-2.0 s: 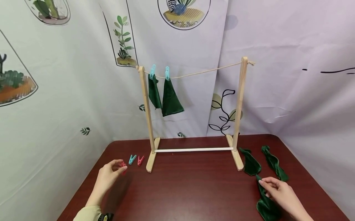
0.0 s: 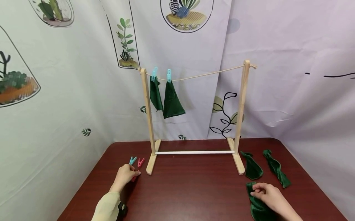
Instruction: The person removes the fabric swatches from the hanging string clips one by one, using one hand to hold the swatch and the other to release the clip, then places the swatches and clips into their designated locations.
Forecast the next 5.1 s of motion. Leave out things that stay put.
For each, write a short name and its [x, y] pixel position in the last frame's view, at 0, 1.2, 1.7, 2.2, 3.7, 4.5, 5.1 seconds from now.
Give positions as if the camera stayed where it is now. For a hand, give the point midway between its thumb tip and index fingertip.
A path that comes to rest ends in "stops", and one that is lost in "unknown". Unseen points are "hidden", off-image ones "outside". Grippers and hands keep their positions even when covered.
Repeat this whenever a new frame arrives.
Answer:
green fabric swatch: [259, 205] [257, 216] stops
left hand: [133, 175] [127, 150] [135, 131] [147, 112] [167, 70] [167, 71] [169, 75]
right hand: [250, 194] [248, 161] [225, 142] [204, 123] [171, 89] stops

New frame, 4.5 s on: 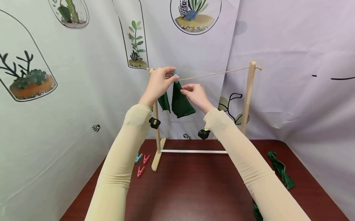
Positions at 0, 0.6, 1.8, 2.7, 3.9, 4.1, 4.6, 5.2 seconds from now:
light blue clothespin: [176, 75] [177, 78] [161, 81] [130, 118] [123, 156] [124, 161] [125, 168] [128, 172]
green fabric swatch: [181, 103] [182, 103] [212, 114] [257, 132] [294, 175] [295, 183] [292, 197] [291, 204]
left hand: [175, 72] [176, 75] [157, 79] [126, 113] [122, 152] [122, 157] [123, 165] [125, 169]
right hand: [178, 88] [179, 89] [204, 97] [248, 115] [285, 154] [286, 161] [282, 176] [283, 189]

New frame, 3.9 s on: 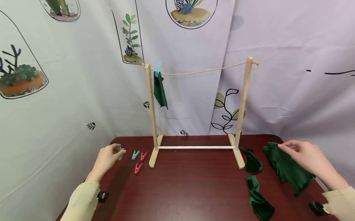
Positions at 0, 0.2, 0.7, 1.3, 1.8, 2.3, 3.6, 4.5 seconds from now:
light blue clothespin: [120, 153] [121, 158] [122, 166] [126, 169] [127, 170] stops
green fabric swatch: [289, 168] [289, 175] [286, 189] [285, 195] [286, 198] [284, 198] stops
left hand: [119, 150] [119, 155] [120, 163] [122, 166] [124, 167] [125, 167] [126, 167] [127, 165]
right hand: [280, 148] [281, 155] [277, 169] [278, 181] [278, 187] [274, 186] stops

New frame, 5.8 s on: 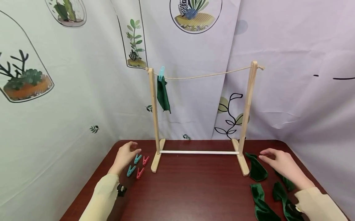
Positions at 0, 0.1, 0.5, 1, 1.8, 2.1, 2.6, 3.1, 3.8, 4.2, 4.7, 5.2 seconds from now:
left hand: [135, 148] [137, 146] [149, 138] [154, 115] [148, 75] [151, 71] [158, 68] [161, 68] [162, 69] [161, 69] [160, 70] [159, 72]
right hand: [259, 157] [254, 154] [234, 139] [209, 123] [189, 94] [181, 90] [173, 90] [166, 89] [161, 88] [161, 85] [163, 83] [164, 83]

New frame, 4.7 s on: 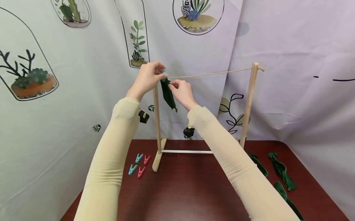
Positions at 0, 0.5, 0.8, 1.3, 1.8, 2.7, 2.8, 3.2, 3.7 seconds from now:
light blue clothespin: [164, 74] [164, 76] [164, 76] [163, 70] [157, 71] [121, 91] [117, 94] [110, 104] [109, 122]
green fabric swatch: [168, 95] [169, 96] [171, 96] [172, 97] [176, 104] [206, 107] [211, 106] [236, 109] [264, 119]
left hand: [163, 70] [162, 72] [162, 71] [159, 63] [154, 65] [119, 84] [116, 86] [108, 97] [106, 118]
right hand: [165, 83] [167, 83] [167, 82] [168, 84] [172, 92] [207, 96] [212, 95] [239, 98] [271, 109]

